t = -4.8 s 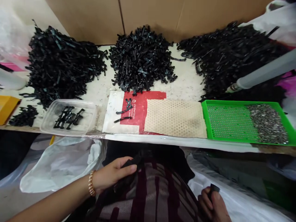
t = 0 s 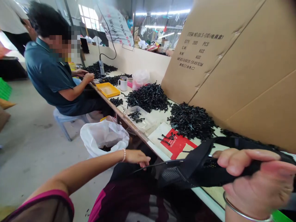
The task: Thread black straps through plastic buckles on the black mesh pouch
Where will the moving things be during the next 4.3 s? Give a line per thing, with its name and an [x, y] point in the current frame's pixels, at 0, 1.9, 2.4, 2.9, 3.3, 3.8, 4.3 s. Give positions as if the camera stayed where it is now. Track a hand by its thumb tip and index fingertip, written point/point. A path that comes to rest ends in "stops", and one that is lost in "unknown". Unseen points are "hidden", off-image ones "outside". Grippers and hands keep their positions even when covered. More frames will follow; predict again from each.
black mesh pouch with straps and buckles: [199, 170] [144, 182] [121, 168] [118, 169] [117, 170] [121, 167] [115, 170]
left hand: [151, 162]/[146, 168] [97, 167]/[99, 164] [81, 163]/[88, 155] [74, 160]/[86, 147] [74, 157]/[81, 147] [94, 160]/[100, 149] [110, 175]/[116, 165]

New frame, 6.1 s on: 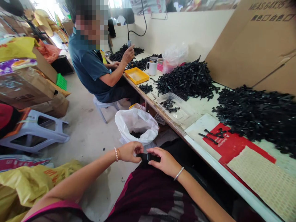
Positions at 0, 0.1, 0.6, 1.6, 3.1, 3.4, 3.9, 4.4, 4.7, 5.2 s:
black mesh pouch with straps and buckles: [149, 158] [150, 159] [151, 158] [151, 158] [150, 156] [148, 154] [146, 157] [145, 157] [144, 157] [144, 153]
left hand: [140, 161]/[141, 156] [140, 161]/[142, 155] [151, 162]/[152, 154] [153, 163]/[154, 155] [153, 161]/[153, 154] [152, 160]/[153, 153] [146, 157]/[149, 150] [145, 154]/[147, 151] [137, 154]/[139, 152] [140, 161]/[140, 157]
right hand: [151, 164]/[146, 152] [152, 164]/[147, 149] [154, 163]/[150, 148] [155, 158]/[154, 155] [154, 162]/[154, 148] [154, 158]/[153, 146] [149, 161]/[148, 153] [147, 161]/[147, 154] [148, 162]/[146, 156] [148, 155]/[146, 150]

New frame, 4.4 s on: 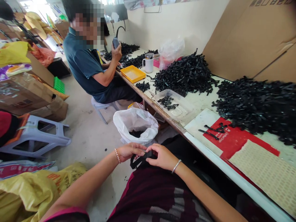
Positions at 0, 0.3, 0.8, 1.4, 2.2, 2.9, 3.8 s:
left hand: [144, 154]/[147, 151] [136, 154]/[139, 152] [140, 161]/[141, 157] [139, 158]/[141, 151] [150, 162]/[153, 153] [151, 162]/[154, 153] [148, 162]/[149, 158]
right hand: [147, 160]/[146, 153] [148, 161]/[146, 155] [148, 155]/[146, 150] [147, 158]/[146, 147] [155, 158]/[154, 157] [152, 154]/[153, 151] [151, 160]/[147, 151]

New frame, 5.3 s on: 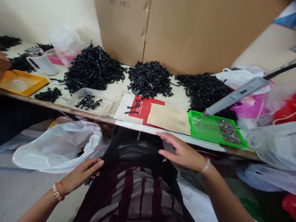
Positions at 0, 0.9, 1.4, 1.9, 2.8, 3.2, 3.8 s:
black mesh pouch with straps and buckles: hidden [141, 142] [138, 146] [133, 147] [132, 151] [132, 153] [143, 152]
right hand: [159, 153]/[154, 136] [196, 168]/[190, 153] [192, 189]/[181, 169] [164, 153]/[157, 147] [167, 166]/[162, 165] [174, 173]/[168, 171] [165, 150]/[160, 150]

